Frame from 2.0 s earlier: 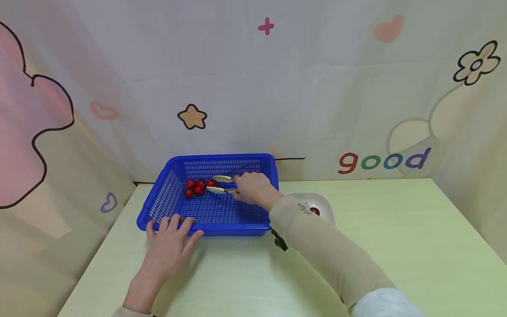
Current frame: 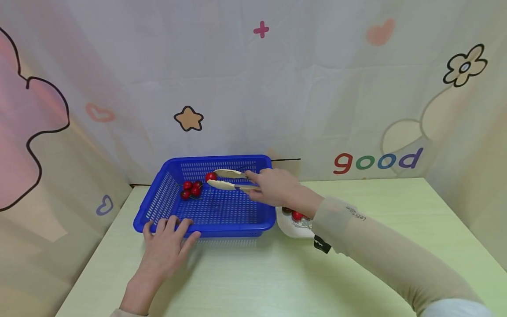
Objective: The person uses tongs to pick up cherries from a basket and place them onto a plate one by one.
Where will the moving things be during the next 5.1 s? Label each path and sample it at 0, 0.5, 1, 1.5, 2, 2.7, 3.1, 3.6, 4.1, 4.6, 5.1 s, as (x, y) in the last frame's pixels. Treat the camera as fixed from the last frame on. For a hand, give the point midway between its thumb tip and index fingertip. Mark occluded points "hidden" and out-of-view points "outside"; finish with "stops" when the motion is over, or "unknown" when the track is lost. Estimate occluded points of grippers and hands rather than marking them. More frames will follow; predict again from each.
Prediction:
cream-tipped metal tongs: (239, 180) (264, 184) (288, 185) (309, 190) (327, 202) (330, 213) (328, 206) (318, 194) (307, 189) (294, 184) (275, 182)
red cherry: (211, 177) (233, 177) (255, 176) (277, 178) (294, 189) (303, 206) stops
right hand: (250, 182) (275, 187) (298, 188) (320, 195) (335, 205) (336, 212) (335, 207) (327, 198) (317, 192) (302, 186) (284, 185)

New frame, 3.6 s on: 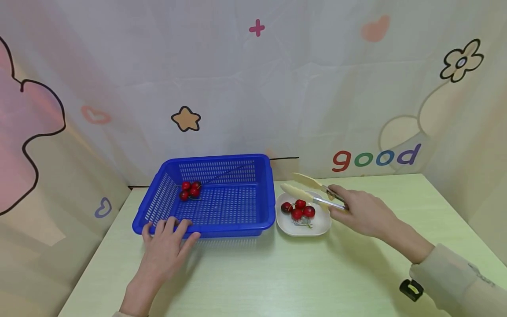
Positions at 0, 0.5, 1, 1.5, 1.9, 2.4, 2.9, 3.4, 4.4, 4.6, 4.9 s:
cream-tipped metal tongs: (317, 192) (306, 187) (292, 183) (274, 181) (261, 179) (246, 181) (231, 185) (222, 188) (215, 196) stops
right hand: (326, 197) (316, 190) (301, 185) (282, 183) (271, 180) (255, 180) (240, 185) (232, 188) (224, 195) stops

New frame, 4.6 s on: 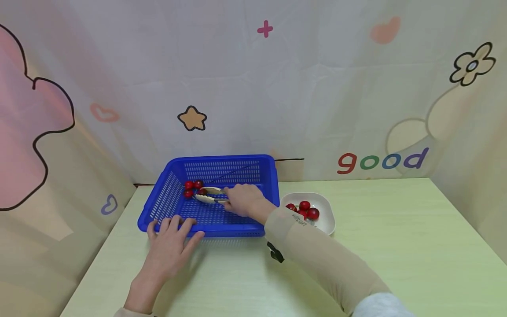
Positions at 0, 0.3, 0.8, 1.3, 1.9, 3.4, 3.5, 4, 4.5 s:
cream-tipped metal tongs: (220, 196) (223, 196) (227, 194) (234, 197) (247, 199) (306, 205) (312, 207) (323, 220) (324, 228)
red cherry: (203, 192) (205, 193) (207, 190) (211, 194) (221, 194) (275, 193) (281, 194) (294, 207) (300, 223)
right hand: (229, 195) (232, 195) (236, 193) (244, 197) (258, 198) (315, 208) (321, 210) (332, 221) (329, 228)

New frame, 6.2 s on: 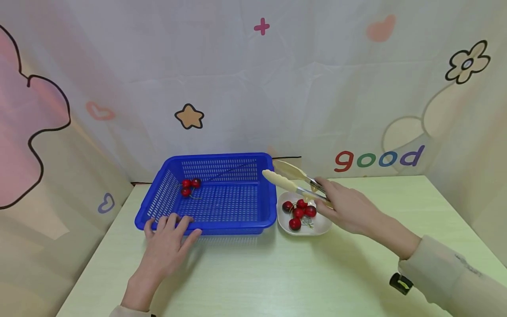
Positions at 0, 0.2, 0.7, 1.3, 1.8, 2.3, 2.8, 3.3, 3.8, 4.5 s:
cream-tipped metal tongs: (303, 186) (296, 183) (273, 179) (249, 179) (232, 182) (224, 184) (220, 182) (216, 183) (214, 186) (218, 185)
right hand: (314, 190) (307, 189) (285, 185) (261, 180) (244, 182) (234, 183) (230, 183) stops

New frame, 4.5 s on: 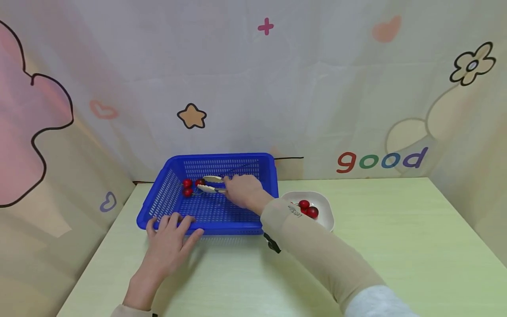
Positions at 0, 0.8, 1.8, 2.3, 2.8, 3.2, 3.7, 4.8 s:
cream-tipped metal tongs: (220, 185) (231, 181) (252, 187) (277, 190) (298, 192) (318, 197) (330, 202) (349, 209)
dark red cherry: (200, 183) (206, 179) (219, 181) (241, 179) (261, 178) (283, 181) (295, 185) (313, 203)
right hand: (230, 185) (239, 182) (264, 190) (290, 194) (311, 198) (328, 201) (340, 206) (357, 214)

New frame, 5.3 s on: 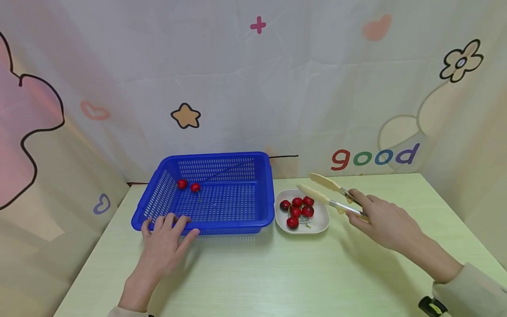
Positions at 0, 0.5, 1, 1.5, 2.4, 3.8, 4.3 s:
cream-tipped metal tongs: (336, 197) (321, 190) (297, 181) (274, 176) (241, 170) (208, 178) (204, 184)
right hand: (343, 201) (331, 195) (307, 185) (284, 180) (252, 172) (219, 181) (215, 186)

